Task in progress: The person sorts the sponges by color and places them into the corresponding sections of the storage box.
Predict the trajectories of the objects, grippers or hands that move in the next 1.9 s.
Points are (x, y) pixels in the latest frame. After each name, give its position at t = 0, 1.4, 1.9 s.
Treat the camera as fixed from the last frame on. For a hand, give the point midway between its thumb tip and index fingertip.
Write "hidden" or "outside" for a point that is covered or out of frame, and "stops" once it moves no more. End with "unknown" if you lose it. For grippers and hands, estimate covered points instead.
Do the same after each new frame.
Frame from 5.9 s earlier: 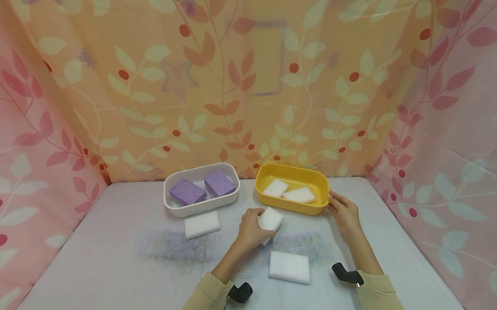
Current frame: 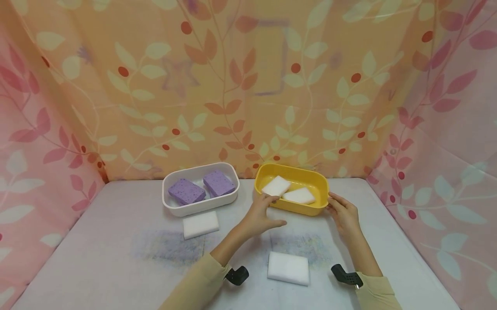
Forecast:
left hand: (282, 212) (293, 268) (292, 271)

